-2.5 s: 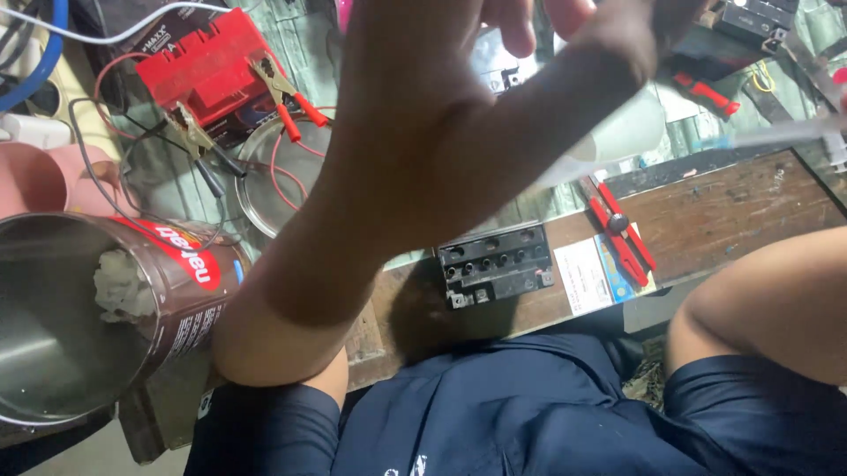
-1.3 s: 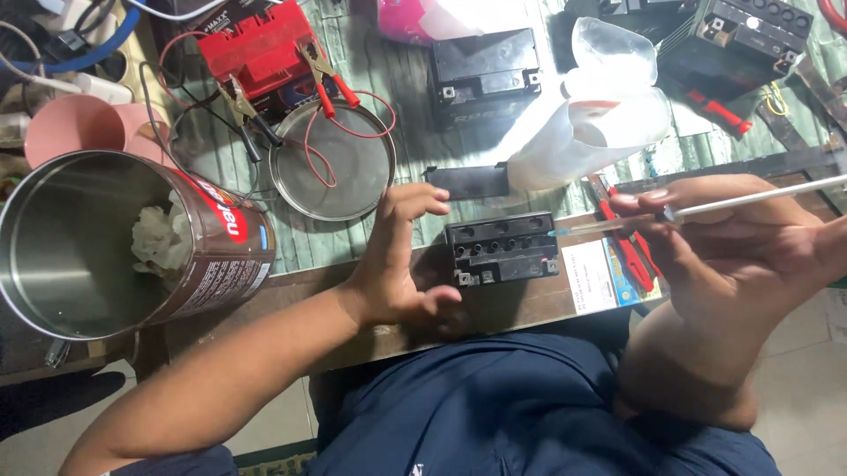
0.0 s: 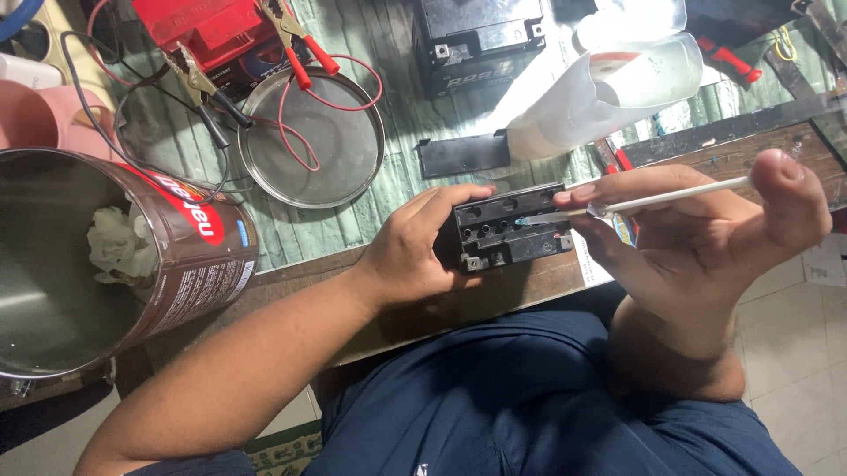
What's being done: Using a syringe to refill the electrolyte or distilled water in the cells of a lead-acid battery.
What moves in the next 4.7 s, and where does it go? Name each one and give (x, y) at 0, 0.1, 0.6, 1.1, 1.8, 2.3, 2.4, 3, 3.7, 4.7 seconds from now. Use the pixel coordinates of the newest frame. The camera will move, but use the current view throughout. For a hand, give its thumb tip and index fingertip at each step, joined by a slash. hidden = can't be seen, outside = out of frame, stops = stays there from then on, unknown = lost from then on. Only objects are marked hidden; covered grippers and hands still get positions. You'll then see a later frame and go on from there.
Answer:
clear syringe with white plunger and blue tip: (609, 209) (608, 210) (577, 216) (580, 212) (578, 210) (578, 211) (577, 211) (575, 211) stops
right hand: (576, 218)/(755, 168) (575, 218)/(753, 174) (534, 224)/(672, 196) (545, 216)/(687, 183) (552, 221)/(681, 187) (550, 217)/(679, 185) (552, 218)/(679, 183) (554, 220)/(671, 187) (559, 228)/(664, 185) (560, 226)/(645, 189)

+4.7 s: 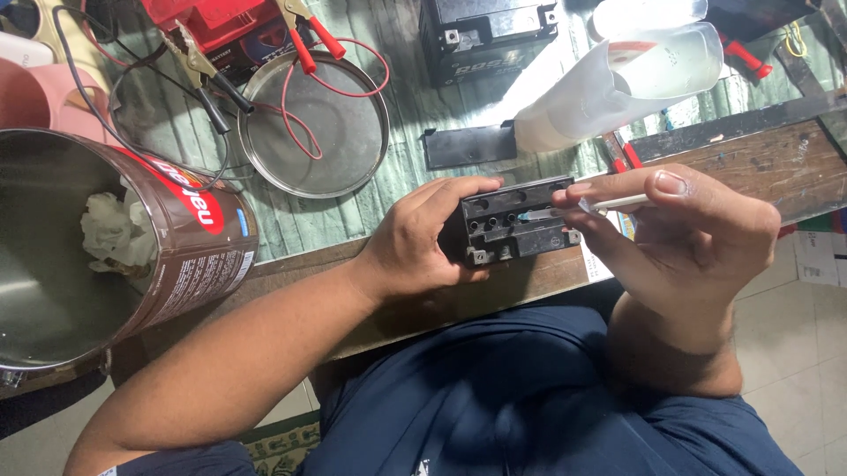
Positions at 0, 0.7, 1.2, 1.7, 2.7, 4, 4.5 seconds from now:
clear syringe with white plunger and blue tip: (585, 206) (581, 209) (579, 209) (576, 210) (570, 212) stops
right hand: (572, 219)/(668, 181) (570, 219)/(653, 189) (571, 220)/(634, 191) (570, 216)/(630, 190) (567, 218)/(612, 201) (572, 214)/(600, 202) (581, 219)/(610, 203)

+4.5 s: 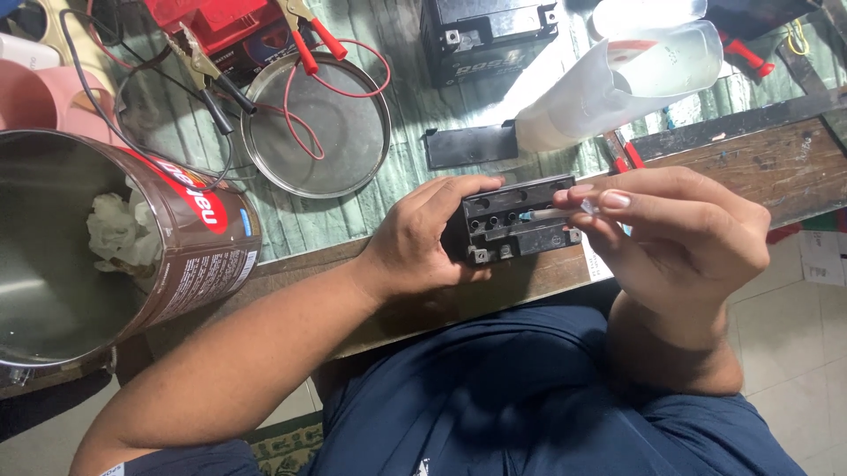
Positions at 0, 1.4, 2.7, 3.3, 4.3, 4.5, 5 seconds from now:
clear syringe with white plunger and blue tip: (566, 210) (761, 10) outside outside (736, 2) stops
left hand: (502, 269)/(495, 183) (811, 85)/(795, 71) outside outside outside outside outside
right hand: (581, 217)/(609, 201) outside (678, 49)/outside (674, 48)/outside (683, 51)/outside stops

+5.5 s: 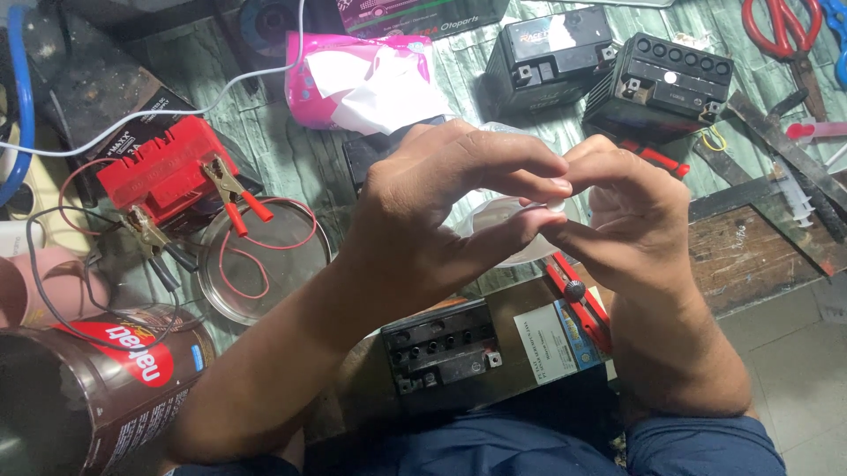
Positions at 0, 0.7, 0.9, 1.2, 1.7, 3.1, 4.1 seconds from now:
left hand: (561, 214)/(554, 173) (543, 202)/(543, 159) (545, 204)/(544, 162) (539, 210)/(550, 164) (540, 208)/(547, 167) (537, 206)/(540, 153) (549, 209)/(537, 164)

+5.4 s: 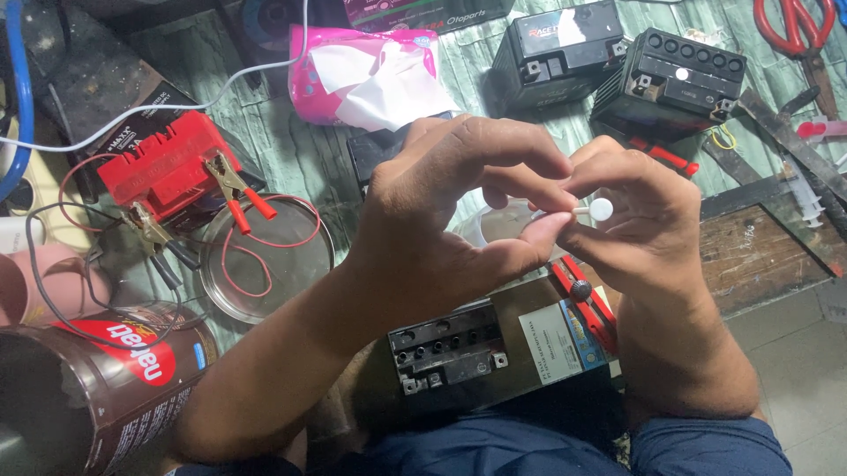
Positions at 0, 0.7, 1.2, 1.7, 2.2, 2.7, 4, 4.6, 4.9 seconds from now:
clear syringe with white plunger and blue tip: (572, 210) (573, 215) (636, 205) (722, 226) (651, 332) (585, 376) (519, 388) (510, 391) (509, 390)
left hand: (565, 212)/(552, 172) (571, 219)/(557, 169) (557, 250)/(549, 183) (465, 394)/(439, 373) (477, 410)/(460, 410) (442, 408)/(389, 306) (437, 389)/(420, 305) stops
right hand: (552, 230)/(566, 187) (551, 229)/(565, 186) (599, 201)/(660, 186) (758, 223)/(746, 198) (618, 338)/(624, 319) (569, 351)/(693, 446) (511, 353)/(583, 437) (506, 358)/(566, 443) (502, 363)/(560, 434)

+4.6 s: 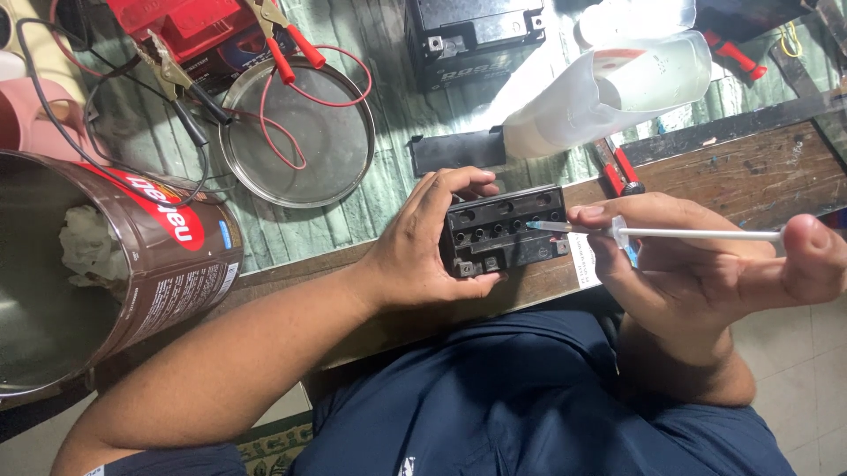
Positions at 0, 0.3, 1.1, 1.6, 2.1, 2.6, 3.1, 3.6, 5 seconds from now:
clear syringe with white plunger and blue tip: (638, 231) (635, 231) (630, 231) (629, 229) (624, 229) (620, 229) (616, 229) (611, 229) (601, 231)
left hand: (493, 277)/(488, 180) (493, 276)/(489, 179) (495, 277)/(489, 182) (495, 276)/(489, 185) (495, 277)/(490, 192) stops
right hand: (602, 221)/(779, 233) (595, 228)/(766, 228) (593, 231)/(744, 234) (594, 228)/(740, 232) (595, 230)/(725, 238) (594, 230)/(713, 236) (593, 225)/(707, 233) (593, 230)/(703, 238) (591, 230)/(672, 215)

